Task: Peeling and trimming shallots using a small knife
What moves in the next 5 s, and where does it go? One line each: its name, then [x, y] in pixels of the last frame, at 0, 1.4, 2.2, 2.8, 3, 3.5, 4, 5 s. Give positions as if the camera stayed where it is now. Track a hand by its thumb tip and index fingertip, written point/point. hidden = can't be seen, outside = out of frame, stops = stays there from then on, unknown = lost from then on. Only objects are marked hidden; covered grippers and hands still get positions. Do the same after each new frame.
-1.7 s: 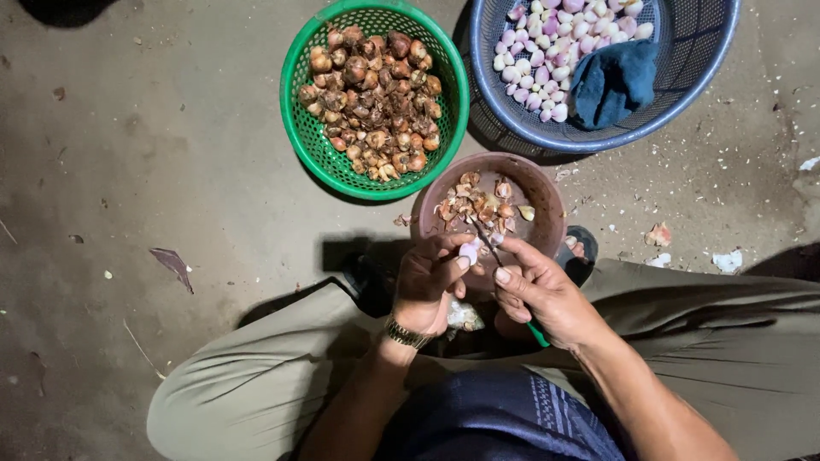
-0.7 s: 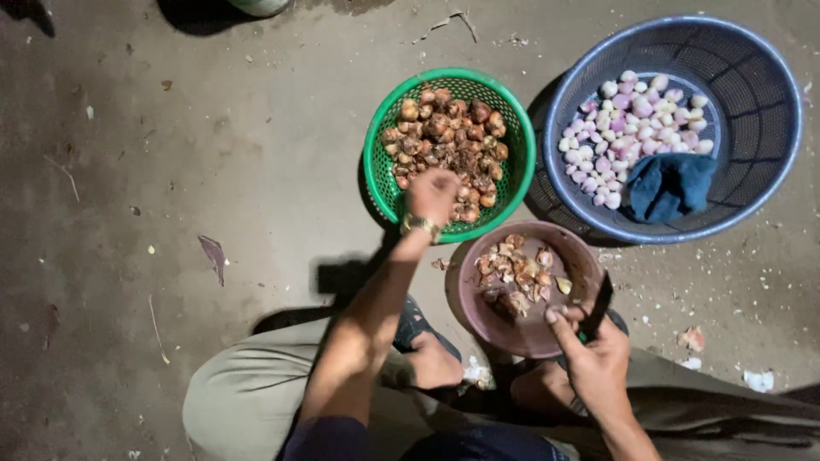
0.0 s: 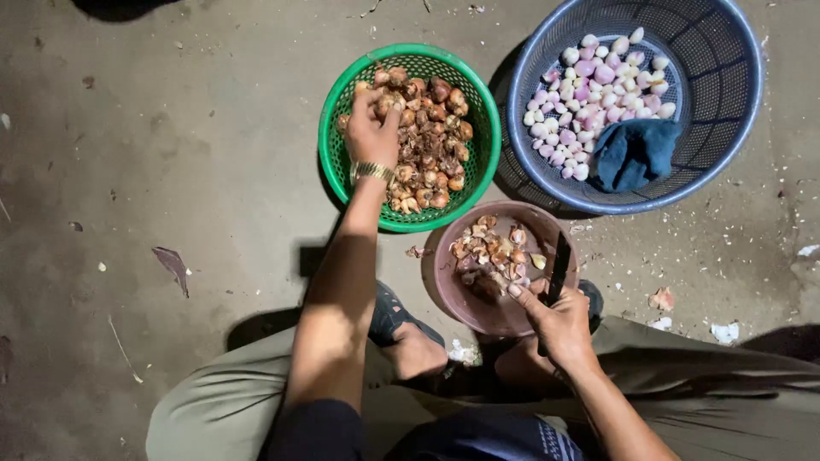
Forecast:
small knife with green handle: [555, 282] [551, 313] [566, 307] [551, 319] [540, 318] [541, 337] [518, 342] [526, 343]
small shallot clove: hidden [492, 307] [492, 305] [478, 282] [482, 288] [486, 294] [487, 298] [497, 313]
large shallot clove: hidden [507, 309] [520, 320] [468, 311] [467, 313] [457, 301] [456, 307] [465, 315]
left hand: [394, 112]/[380, 93] [500, 323]/[494, 298] [486, 304]/[498, 296] [473, 287]/[480, 273] [471, 286]/[484, 271] [485, 306]/[481, 280] [485, 316]/[475, 294] [507, 326]/[486, 298]
right hand: [518, 293]/[522, 304] [502, 329]/[508, 297] [526, 327]/[524, 308] [526, 333]/[540, 260] [527, 322]/[514, 281] [539, 340]/[525, 288] [524, 356]/[509, 303] [524, 338]/[514, 312]

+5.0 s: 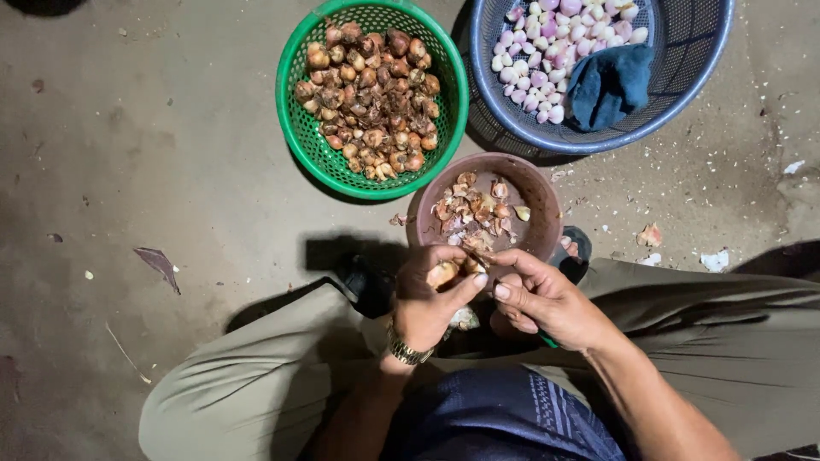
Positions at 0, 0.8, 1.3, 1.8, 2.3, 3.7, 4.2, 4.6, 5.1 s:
small knife with green handle: [505, 292] [512, 288] [511, 291] [516, 278] [498, 289] [501, 288] [506, 292] stops
small shallot clove: [473, 266] [466, 255] [468, 256] [461, 259] [464, 256] [466, 263] [459, 247] [461, 256] [465, 259]
left hand: [483, 277]/[462, 253] [466, 265]/[455, 232] [471, 266]/[453, 235] [455, 262]/[455, 248] [468, 266]/[452, 251] [463, 272]/[460, 258] [450, 252]/[447, 239] [458, 260]/[453, 249] [466, 268]/[451, 251]
right hand: [502, 287]/[490, 263] [505, 290]/[492, 233] [506, 290]/[487, 251] [507, 271]/[497, 230] [499, 303]/[486, 250] [494, 281]/[489, 258] [499, 287]/[485, 245] [500, 297]/[483, 246] [499, 296]/[480, 249]

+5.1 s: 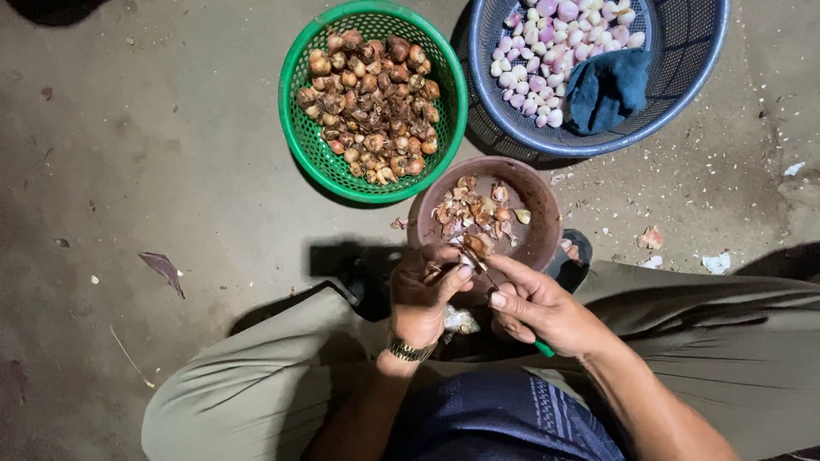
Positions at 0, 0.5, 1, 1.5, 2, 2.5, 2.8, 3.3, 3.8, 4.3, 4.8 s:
small knife with green handle: [505, 297] [515, 287] [504, 298] [507, 295] [509, 296] [503, 292] [510, 281] [505, 289] [503, 288] [503, 292] [505, 284]
left hand: [466, 272]/[451, 255] [459, 260]/[458, 239] [463, 264]/[455, 254] [464, 267]/[453, 259] [463, 268]/[456, 256] [462, 263]/[455, 247] stops
right hand: [499, 299]/[480, 253] [508, 284]/[494, 238] [499, 301]/[482, 249] [502, 294]/[487, 248] [506, 292]/[493, 248] [498, 291]/[488, 252] [506, 278]/[496, 239] [498, 290]/[483, 249] [495, 287]/[481, 246] [496, 295]/[482, 253] [500, 282]/[489, 246]

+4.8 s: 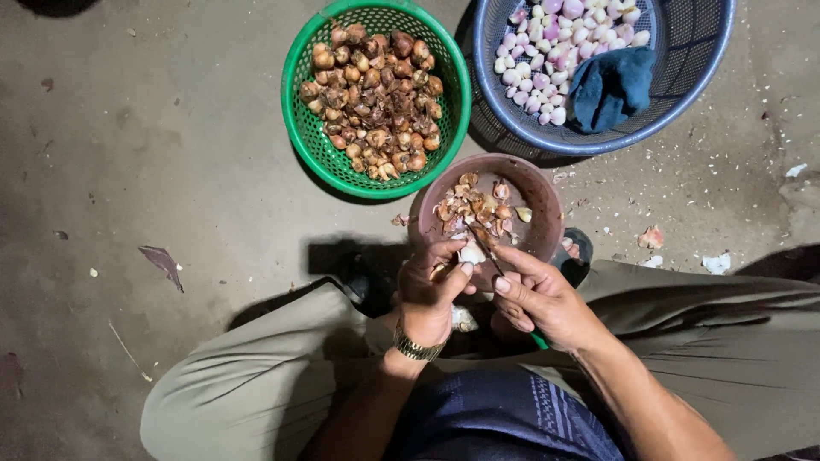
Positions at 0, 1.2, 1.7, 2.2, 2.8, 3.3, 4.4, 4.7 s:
small knife with green handle: [507, 284] [516, 267] [510, 275] [504, 285] [502, 282] [513, 276] [507, 282] [511, 276]
small shallot clove: [471, 254] [500, 186] hidden hidden hidden hidden hidden hidden
large shallot clove: [439, 270] hidden hidden [458, 251] stops
left hand: [468, 268]/[460, 247] [494, 188]/[493, 175] [460, 174]/[468, 158] [457, 260]/[451, 233] [476, 271]/[460, 240] [470, 271]/[463, 244] [476, 271]/[457, 236] [469, 266]/[461, 235]
right hand: [502, 282]/[492, 246] [514, 237]/[497, 217] [479, 279]/[507, 219] [509, 276]/[482, 237] [509, 282]/[482, 243] [518, 271]/[498, 239] [511, 281]/[489, 248] [517, 281]/[493, 247]

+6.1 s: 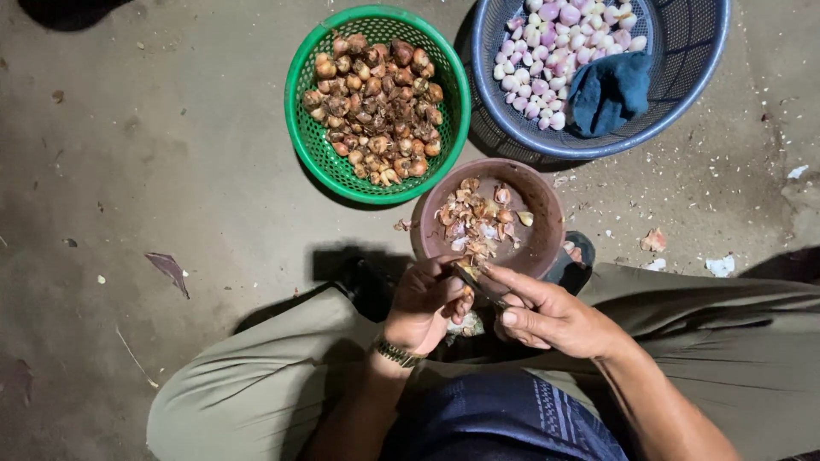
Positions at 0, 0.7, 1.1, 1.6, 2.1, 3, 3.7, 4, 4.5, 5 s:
small knife with green handle: [496, 298] [493, 295] [491, 289] [490, 290] [506, 288] [527, 293] [538, 314] [538, 287] [524, 357] [514, 314]
large shallot clove: [465, 270] [464, 273] [462, 273] [465, 275] [467, 264] hidden hidden hidden [472, 317] [474, 281]
left hand: [460, 278]/[464, 267] [469, 285]/[461, 279] [474, 282]/[464, 280] [470, 281]/[461, 278] [473, 277]/[469, 250] [506, 267]/[508, 260] [525, 292]/[518, 285] [484, 264]/[487, 256] [472, 335]/[455, 296] [467, 289]/[453, 267]
right hand: [509, 316]/[481, 268] [502, 306]/[478, 261] [497, 299]/[476, 264] [492, 300]/[474, 260] [507, 287]/[490, 254] [508, 259]/[515, 214] [522, 259]/[506, 238] [540, 271]/[518, 244] [526, 350]/[499, 298] [518, 302]/[500, 273]

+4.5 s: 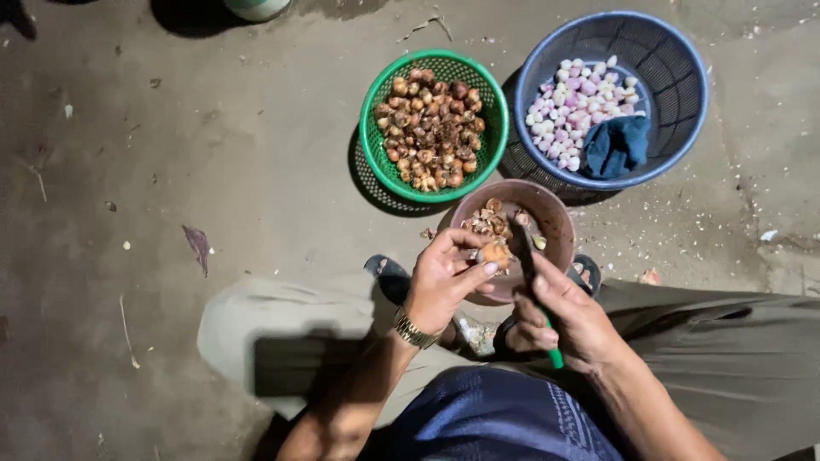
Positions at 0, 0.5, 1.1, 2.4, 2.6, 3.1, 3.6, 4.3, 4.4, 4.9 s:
small knife with green handle: [536, 289] [528, 265] [535, 253] [513, 263] [518, 271] [521, 267] [523, 267] [537, 249] [537, 260] [528, 265]
large shallot clove: [495, 255] [497, 236] [488, 232] [489, 239] [488, 242] [496, 248] [498, 251] [484, 239] [484, 238] [490, 246]
left hand: [494, 265]/[481, 241] [491, 239]/[479, 227] [476, 228]/[484, 222] [488, 242]/[475, 230] [487, 250]/[472, 235] [501, 255]/[486, 243] [501, 255]/[489, 238] [486, 241]/[484, 226] [480, 237]/[481, 221] [485, 250]/[481, 236]
right hand: [539, 279]/[519, 241] [533, 255]/[519, 230] [533, 245]/[525, 211] [516, 279]/[501, 235] [517, 281]/[502, 236] [517, 269]/[501, 241] [522, 265]/[514, 242] [534, 244]/[524, 221] [523, 249]/[518, 218] [529, 266]/[514, 231]

